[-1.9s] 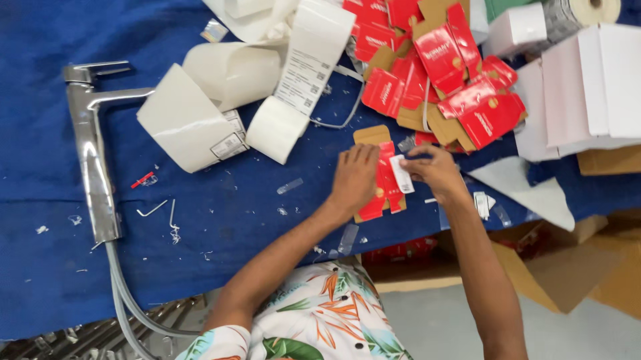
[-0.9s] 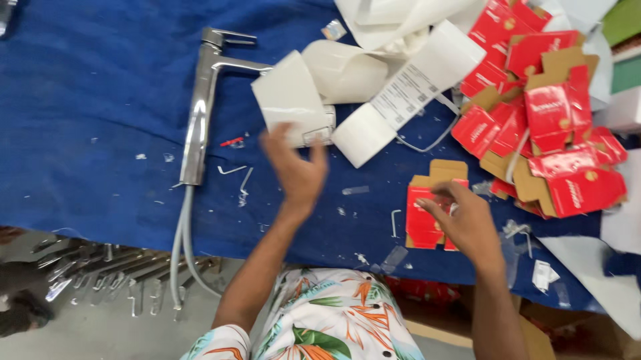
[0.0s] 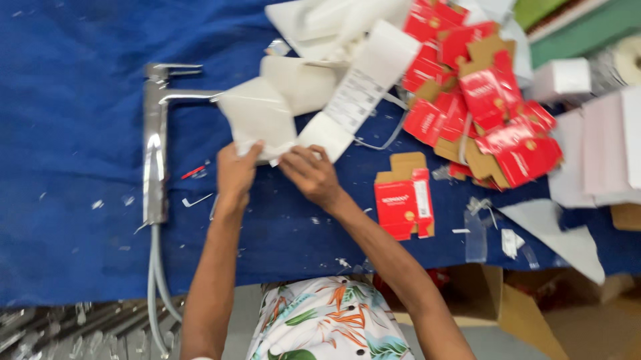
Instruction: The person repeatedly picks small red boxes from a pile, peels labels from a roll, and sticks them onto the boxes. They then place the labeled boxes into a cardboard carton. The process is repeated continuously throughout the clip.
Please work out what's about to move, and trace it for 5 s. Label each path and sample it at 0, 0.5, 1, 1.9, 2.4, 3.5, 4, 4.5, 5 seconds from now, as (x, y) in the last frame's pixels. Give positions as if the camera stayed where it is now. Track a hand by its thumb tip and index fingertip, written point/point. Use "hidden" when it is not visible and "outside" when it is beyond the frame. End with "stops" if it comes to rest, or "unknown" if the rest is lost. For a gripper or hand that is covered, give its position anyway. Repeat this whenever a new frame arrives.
flat red box: (404, 200) (412, 203) (398, 197) (437, 198) (484, 303) hidden hidden hidden hidden
flat red box: (521, 155) (521, 155) (521, 155) (521, 155) (521, 155) (375, 194) (357, 207) stops
roll of black-bordered labels: (262, 135) (247, 138) stops
long white QR label: (423, 198) (423, 201) (431, 205) (447, 212) (491, 314) hidden hidden hidden hidden
small black-bordered label: (274, 161) (449, 181) (419, 168) (456, 176) hidden hidden hidden hidden hidden
left hand: (262, 142)/(263, 140) (420, 194)/(416, 166) (424, 204)/(427, 189) (451, 198)/(466, 189) (400, 202)/(402, 193) (360, 179)/(351, 156) (357, 71)/(353, 64) (359, 73)/(358, 73) (359, 63)/(357, 66)
right hand: (286, 168)/(281, 158) (452, 182)/(482, 152) (419, 167)/(424, 148) (453, 218)/(459, 201) (494, 307)/(499, 307) (356, 253)/(345, 255) (361, 93)/(364, 80) (357, 87)/(365, 76) (352, 85)/(356, 75)

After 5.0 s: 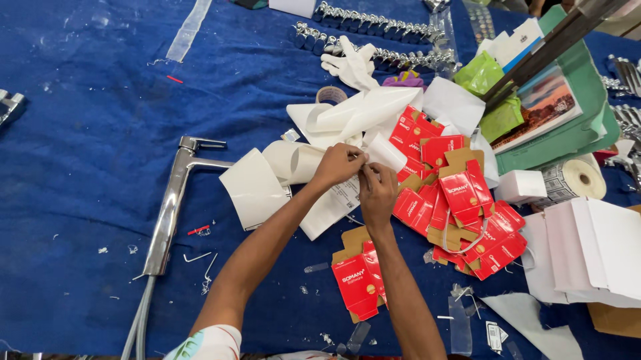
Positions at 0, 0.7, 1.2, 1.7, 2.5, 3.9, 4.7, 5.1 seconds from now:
flat red box: (359, 278) (359, 278) (359, 278) (366, 280) (363, 282) (365, 285) (342, 275) (342, 280)
roll of long white labels: (324, 213) (328, 212) (321, 218) (310, 218) stops
long white QR label: hidden hidden (392, 209) (379, 272) (376, 274) (381, 280) (368, 282) (361, 283)
small black-bordered label: hidden hidden hidden hidden hidden (267, 260) (352, 249) (353, 250)
left hand: (365, 156)/(362, 158) (372, 150)/(369, 155) (364, 143)/(357, 141) (358, 276)/(360, 262) (357, 284)/(357, 268) (254, 213)/(251, 213) (369, 285)/(375, 267) (364, 276)/(373, 263)
right hand: (359, 171)/(364, 163) (364, 167)/(369, 159) (403, 205)/(411, 204) (375, 263)/(387, 254) (381, 288)/(394, 276) (288, 262)/(284, 257) (351, 248)/(357, 242) (371, 249)/(382, 222)

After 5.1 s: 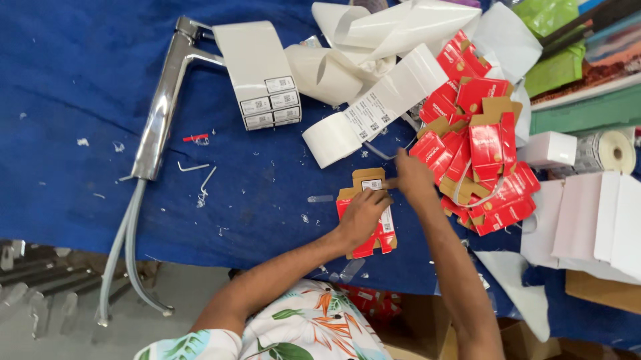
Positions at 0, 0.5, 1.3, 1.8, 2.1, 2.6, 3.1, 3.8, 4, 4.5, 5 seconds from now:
flat red box: (366, 215) (476, 307) hidden hidden hidden hidden hidden hidden hidden hidden hidden
flat red box: (492, 141) (492, 141) (492, 141) (473, 154) (356, 224) (343, 218) (343, 218) (343, 218) (343, 218) (354, 223) (352, 218)
long white QR label: (387, 221) (494, 322) hidden hidden hidden hidden hidden hidden hidden hidden hidden
small black-bordered label: (372, 185) (509, 298) hidden hidden hidden hidden hidden hidden hidden hidden hidden
long white QR label: hidden hidden hidden hidden hidden hidden hidden hidden (432, 157) (381, 220) (364, 213)
left hand: (379, 213)/(391, 201) (455, 240)/(459, 226) (427, 180)/(425, 162) (378, 200)/(370, 178) (356, 202)/(348, 174) (376, 90)/(370, 90) (380, 87)/(375, 91) (374, 80)/(368, 89) (382, 69)/(374, 67) (352, 217)/(354, 204) (353, 216)/(355, 202)
right hand: (385, 186)/(403, 160) (466, 317)/(469, 305) (484, 183)/(504, 181) (452, 186)/(477, 162) (349, 250)/(372, 221) (398, 105)/(406, 111) (392, 105)/(399, 99) (371, 114)/(374, 111) (403, 152)/(414, 151) (365, 210)/(378, 208) (376, 245)/(389, 232)

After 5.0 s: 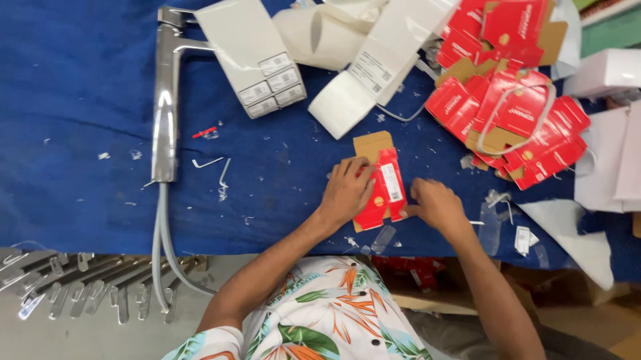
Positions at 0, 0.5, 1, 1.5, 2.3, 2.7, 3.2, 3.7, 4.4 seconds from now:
flat red box: (376, 185) (354, 183) (354, 183) (354, 183) (361, 175) (361, 176) (449, 241) (475, 299) hidden
roll of black-bordered labels: (266, 83) (260, 75) (255, 60) (250, 79) stops
long white QR label: (392, 183) (392, 183) (392, 183) (392, 183) (384, 178) (380, 176) (481, 255) (492, 316) hidden
small black-bordered label: hidden hidden hidden (350, 116) (357, 147) (363, 144) (478, 226) (499, 297) hidden
left hand: (373, 183)/(373, 169) (244, 60)/(235, 60) (254, 49)/(259, 45) (281, 101)/(261, 86) (378, 185)/(388, 167) (376, 166)/(380, 152) (439, 193)/(441, 185) (396, 204)/(392, 201) (311, 123)/(305, 116)
right hand: (404, 210)/(418, 196) (311, 138)/(320, 121) (266, 68)/(260, 52) (351, 111)/(352, 106) (357, 145)/(367, 131) (384, 144)/(393, 122) (473, 251)/(470, 237) (501, 316)/(486, 304) (463, 214)/(458, 213)

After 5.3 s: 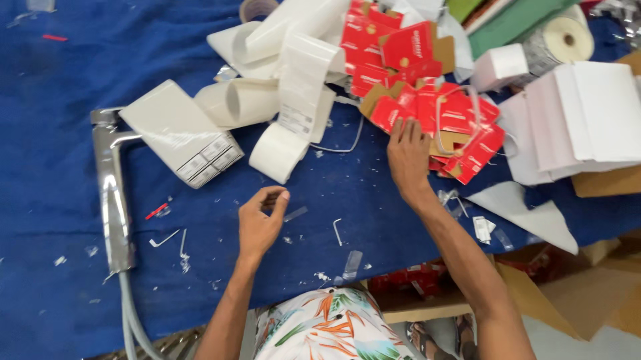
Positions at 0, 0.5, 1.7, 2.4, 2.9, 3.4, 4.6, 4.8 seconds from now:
flat red box: (396, 113) (354, 178) (345, 204) (339, 204) (339, 204) (339, 204) (337, 207) (334, 206)
roll of black-bordered labels: (203, 156) (203, 156) (203, 156) (212, 136) (223, 135) (218, 138) stops
small black-bordered label: hidden hidden hidden hidden hidden (236, 185) (340, 170) (340, 170)
left hand: (289, 195)/(287, 191) (328, 176)/(325, 171) (321, 207)/(317, 183) (188, 147)/(197, 146) (199, 147)/(208, 150) (186, 151)/(175, 147) (361, 203)/(355, 194) (356, 202)/(352, 192)
right hand: (398, 146)/(402, 120) (361, 191)/(375, 172) (347, 217)/(367, 199) (197, 166)/(185, 154) (211, 172)/(199, 160) (251, 187)/(244, 178) (339, 175)/(351, 148) (365, 175)/(365, 149)

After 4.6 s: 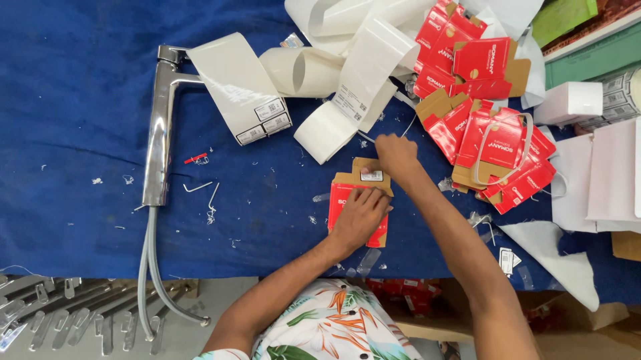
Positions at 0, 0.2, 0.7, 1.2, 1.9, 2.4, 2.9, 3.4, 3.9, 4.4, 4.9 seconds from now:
flat red box: (360, 207) (358, 205) (356, 200) (356, 200) (356, 200) (366, 197) (365, 196) (369, 188) (497, 306) hidden hidden
flat red box: hidden hidden hidden hidden hidden hidden hidden hidden (370, 184) (358, 190) (358, 190)
roll of long white labels: (324, 132) (324, 132) (319, 131) (303, 136) (288, 159) stops
small black-bordered label: (372, 175) (372, 175) (372, 175) (372, 175) (372, 175) (372, 175) (372, 175) (373, 159) (520, 290) hidden hidden
long white QR label: hidden hidden hidden hidden (396, 143) (382, 196) (381, 196) (385, 189) (511, 318) hidden hidden
left hand: (391, 209)/(386, 199) (386, 208)/(384, 196) (349, 70)/(341, 66) (339, 59)/(336, 72) (331, 51)/(317, 34) (371, 183)/(373, 173) (370, 182)/(371, 174) (360, 185)/(355, 165) (363, 193)/(350, 163) (315, 167)/(308, 147) (320, 105)/(316, 93)
right hand: (369, 175)/(386, 151) (396, 181)/(401, 154) (359, 117)/(363, 106) (332, 83)/(338, 67) (399, 136)/(410, 118) (379, 186)/(393, 191) (378, 237)/(401, 224) (378, 194)/(391, 191) (502, 303)/(502, 295) (483, 289)/(482, 289) (343, 142)/(344, 139)

